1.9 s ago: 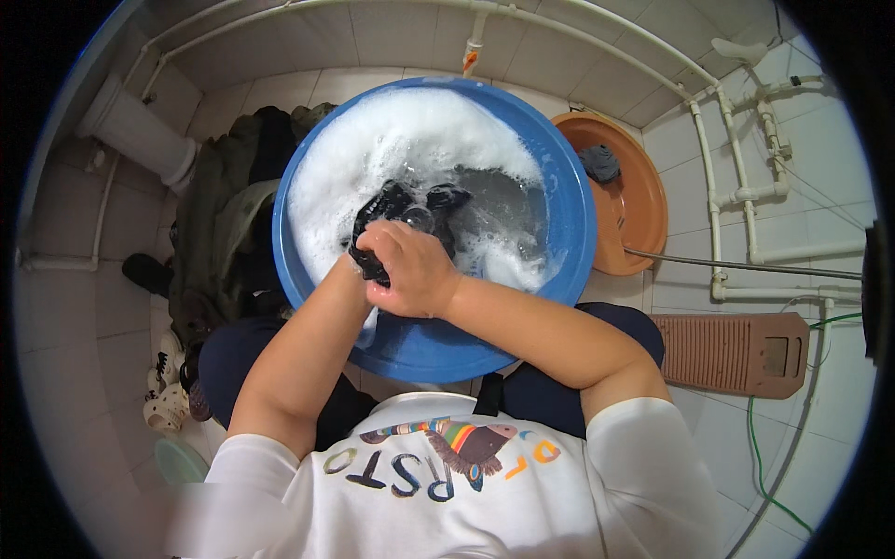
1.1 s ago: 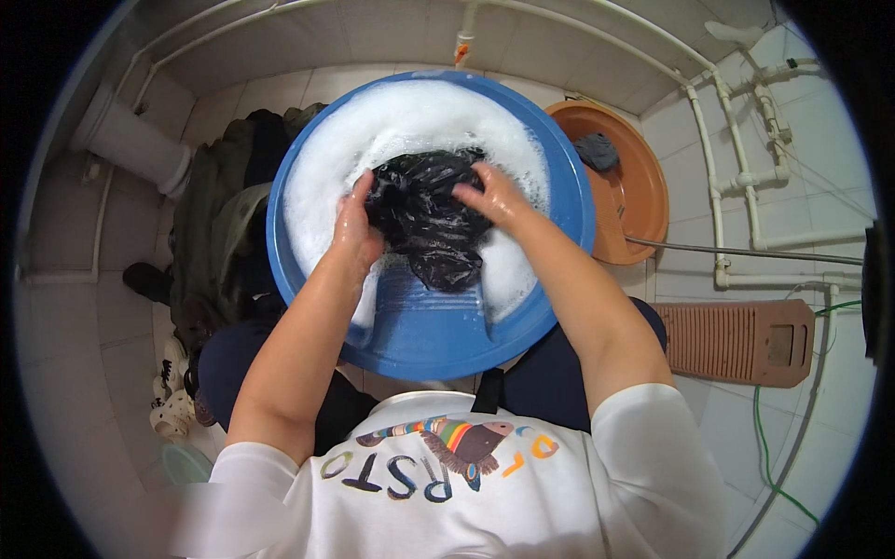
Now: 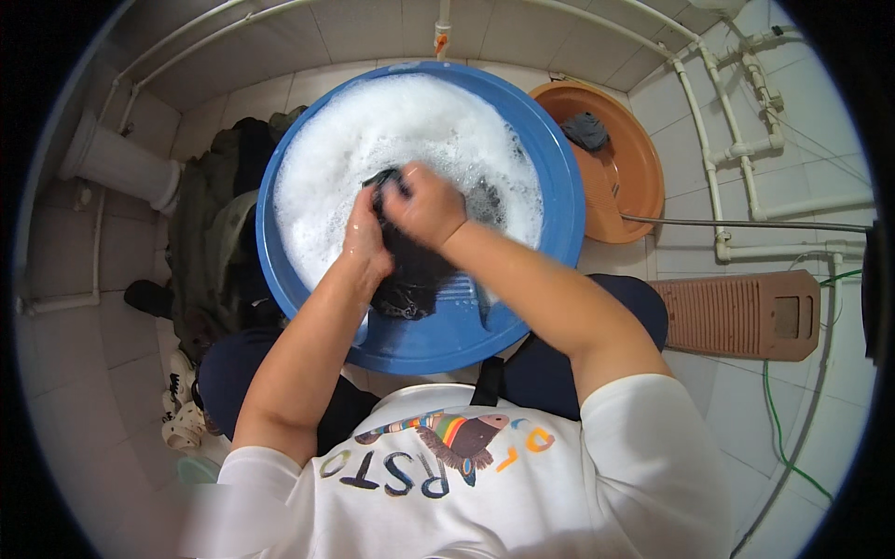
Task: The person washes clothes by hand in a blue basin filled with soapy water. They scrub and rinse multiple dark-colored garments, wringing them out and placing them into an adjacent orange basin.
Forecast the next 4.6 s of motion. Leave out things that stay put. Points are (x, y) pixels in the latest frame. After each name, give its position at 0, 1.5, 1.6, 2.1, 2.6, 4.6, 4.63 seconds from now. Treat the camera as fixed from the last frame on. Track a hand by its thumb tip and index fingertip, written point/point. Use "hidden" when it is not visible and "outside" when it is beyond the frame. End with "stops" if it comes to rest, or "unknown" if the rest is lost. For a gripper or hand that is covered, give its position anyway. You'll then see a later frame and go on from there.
black garment: (408, 259) (427, 214) (422, 222) (414, 249) (426, 272) (419, 232) (418, 229)
left hand: (373, 182)/(405, 183) (386, 212)/(349, 190) (388, 235)/(354, 201) (357, 161)/(400, 175) (377, 194)/(394, 198) (345, 180)/(350, 181) (345, 180)/(351, 179)
right hand: (389, 188)/(405, 180) (448, 160)/(447, 146) (432, 182)/(424, 150) (391, 203)/(385, 173) (364, 223)/(376, 211) (437, 201)/(454, 182) (441, 197)/(457, 181)

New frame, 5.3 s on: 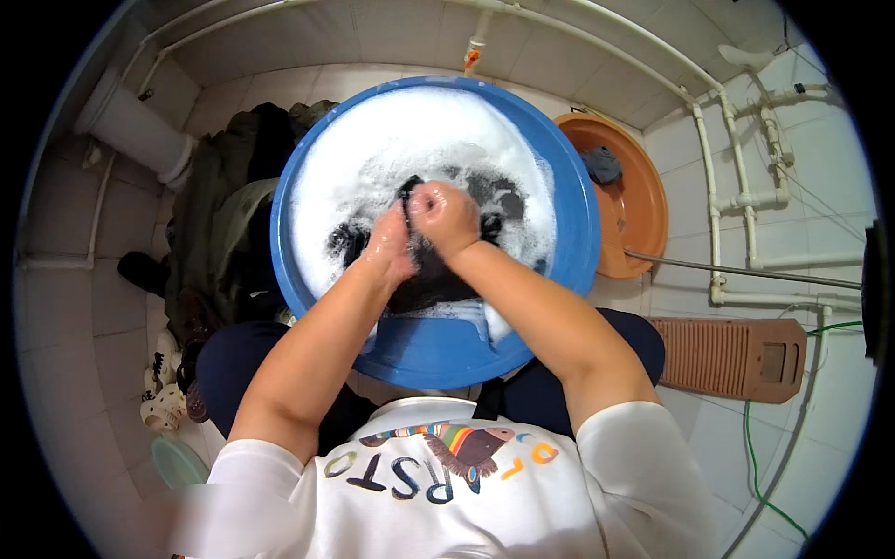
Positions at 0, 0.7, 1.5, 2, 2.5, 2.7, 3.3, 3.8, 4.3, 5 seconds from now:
black garment: (427, 273) (430, 261) (423, 253) (402, 273) (421, 254) (430, 254) (422, 240) (422, 252) (425, 248) (416, 246)
left hand: (410, 195)/(426, 195) (406, 239)/(398, 215) (389, 219)/(386, 212) (392, 177)/(423, 191) (406, 203)/(428, 207) (418, 190)/(440, 206) (381, 191)/(402, 198) (391, 205)/(413, 207) (400, 201)/(395, 197) (380, 194)/(405, 201)
right hand: (410, 202)/(412, 206) (454, 218)/(457, 200) (460, 207)/(490, 179) (393, 233)/(402, 200) (393, 219)/(402, 216) (436, 183)/(446, 180) (365, 265)/(373, 251) (373, 249)/(381, 247) (454, 209)/(475, 199) (383, 217)/(391, 220)

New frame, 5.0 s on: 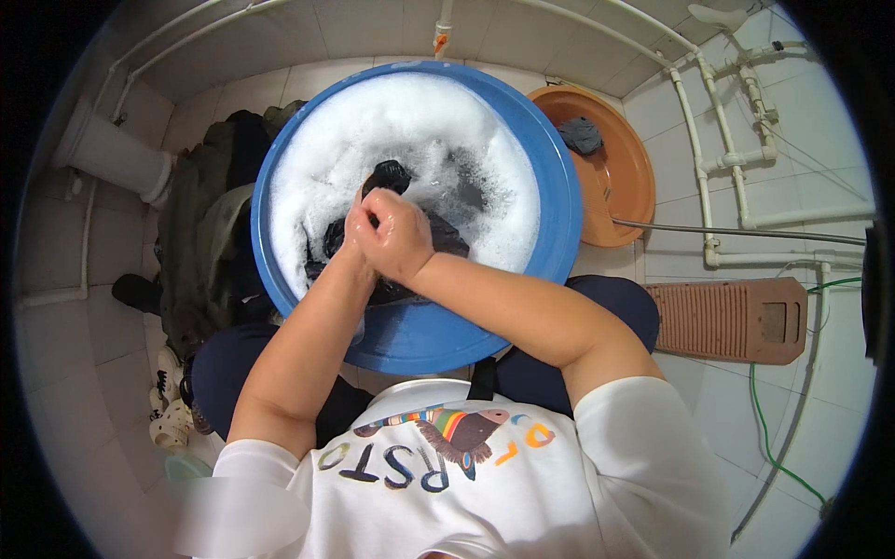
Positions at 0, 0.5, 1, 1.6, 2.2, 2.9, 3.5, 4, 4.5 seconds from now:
black garment: (399, 231) (365, 183) (420, 217) (393, 213) (355, 161) (416, 229) (412, 198) (419, 216) (435, 240)
left hand: (359, 182)/(385, 186) (311, 119)/(344, 106) (418, 221)/(418, 137) (341, 178)/(365, 180) (310, 111)/(320, 100) (412, 204)/(371, 165) (366, 162)/(389, 163) (397, 182)/(413, 186) (426, 182)/(429, 199)
right hand: (363, 204)/(372, 207) (410, 186)/(405, 194) (419, 200)/(412, 183) (434, 167)/(451, 156) (388, 195)/(395, 152) (438, 201)/(452, 180) (350, 243)/(359, 226) (387, 200)/(390, 203) (429, 140)/(440, 163)

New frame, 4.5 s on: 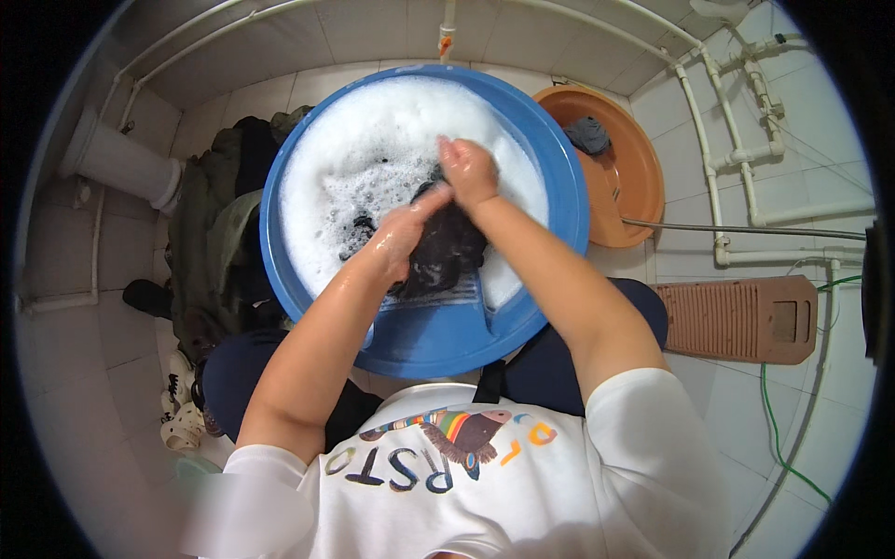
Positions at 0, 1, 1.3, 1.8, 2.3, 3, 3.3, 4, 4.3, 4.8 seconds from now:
black garment: (441, 245) (420, 198) (423, 205) (422, 214) (410, 214) (434, 236) (423, 246) (397, 166) (381, 166) (395, 180)
left hand: (429, 187)/(433, 204) (358, 170)/(408, 176) (378, 194)/(403, 192) (378, 195)/(406, 195) (366, 191)/(366, 186) (404, 192)/(425, 189) (378, 193)/(405, 188) (423, 244)/(400, 191) (404, 232)/(388, 188) (352, 167)/(355, 167)
right hand: (430, 145)/(443, 168) (368, 255)/(364, 226) (375, 221)/(380, 221) (373, 216)/(385, 221) (451, 203)/(465, 189) (403, 190)/(415, 182) (388, 187)/(400, 180) (466, 203)/(480, 192) (449, 185)/(438, 181) (432, 177)/(463, 158)

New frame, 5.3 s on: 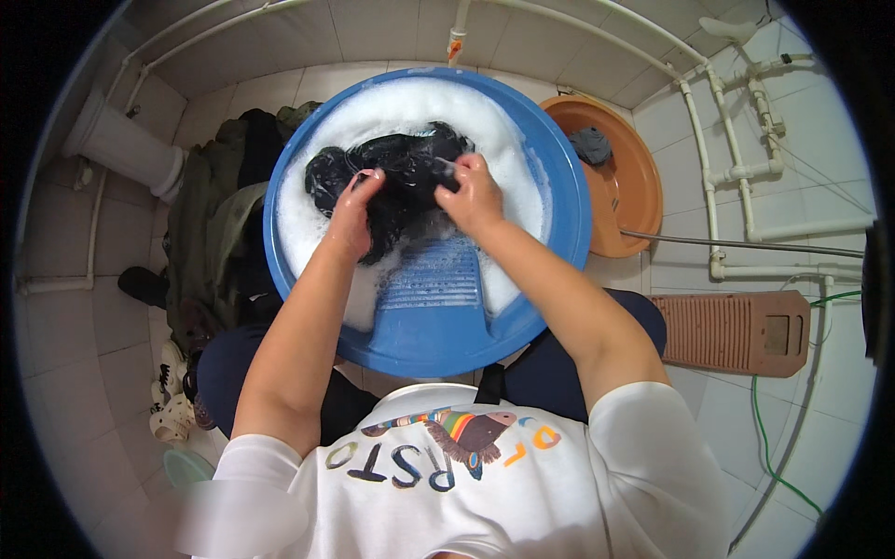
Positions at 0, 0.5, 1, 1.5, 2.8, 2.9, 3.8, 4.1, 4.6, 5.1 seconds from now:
black garment: (399, 182) (405, 190) (409, 185) (397, 180) (387, 187) (372, 180) (415, 200) (403, 206) (420, 205) (422, 210)
left hand: (385, 172)/(390, 174) (412, 193)/(421, 196) (387, 172)/(373, 156) (381, 163)/(411, 182) (386, 180)/(396, 184) (384, 179)/(401, 185) (440, 207)/(453, 216) (462, 260)/(438, 250) (369, 164)/(379, 181) (371, 176)/(393, 172)
right hand: (440, 191)/(452, 182) (416, 189)/(433, 186) (458, 178)/(474, 173) (420, 216)/(423, 183) (445, 178)/(458, 184) (398, 196)/(407, 198) (478, 162)/(503, 164) (437, 198)/(450, 185) (440, 173)/(441, 167) (350, 250)/(359, 231)

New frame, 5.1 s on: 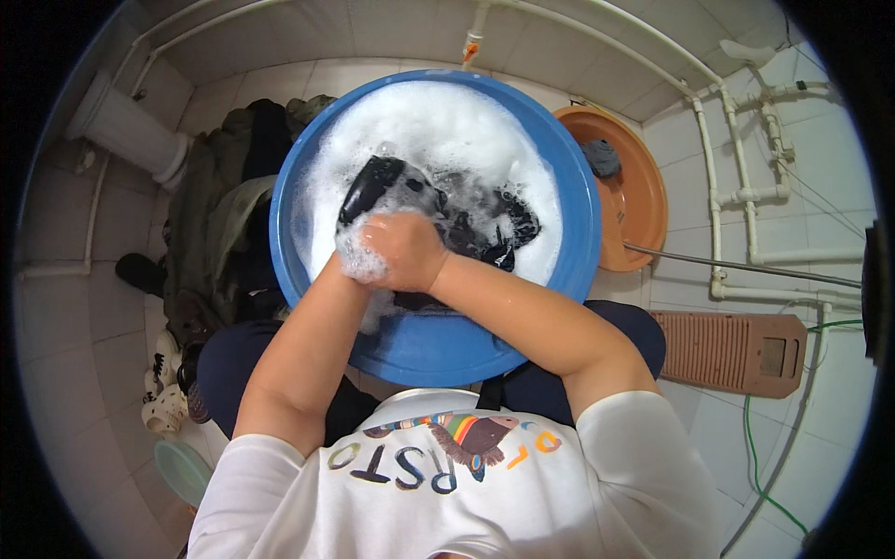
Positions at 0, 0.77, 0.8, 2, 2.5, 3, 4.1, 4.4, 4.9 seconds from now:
black garment: (434, 217) (439, 243) (440, 240) (450, 228) (446, 209) (433, 244) (455, 184) (446, 187) (455, 169)
left hand: (383, 179)/(406, 176) (382, 175)/(406, 178) (381, 175)/(406, 178) (421, 214)/(391, 188) (371, 166)/(413, 171) (402, 194)/(426, 195) (444, 227)/(416, 149) (416, 165)/(416, 146) (391, 147)/(425, 133)
right hand: (360, 254)/(369, 236) (463, 205)/(478, 202) (461, 197)/(478, 199) (466, 172)/(492, 171) (386, 244)/(402, 224) (397, 231)/(414, 222) (484, 186)/(478, 162) (498, 189)/(503, 163) (519, 142)/(477, 141)

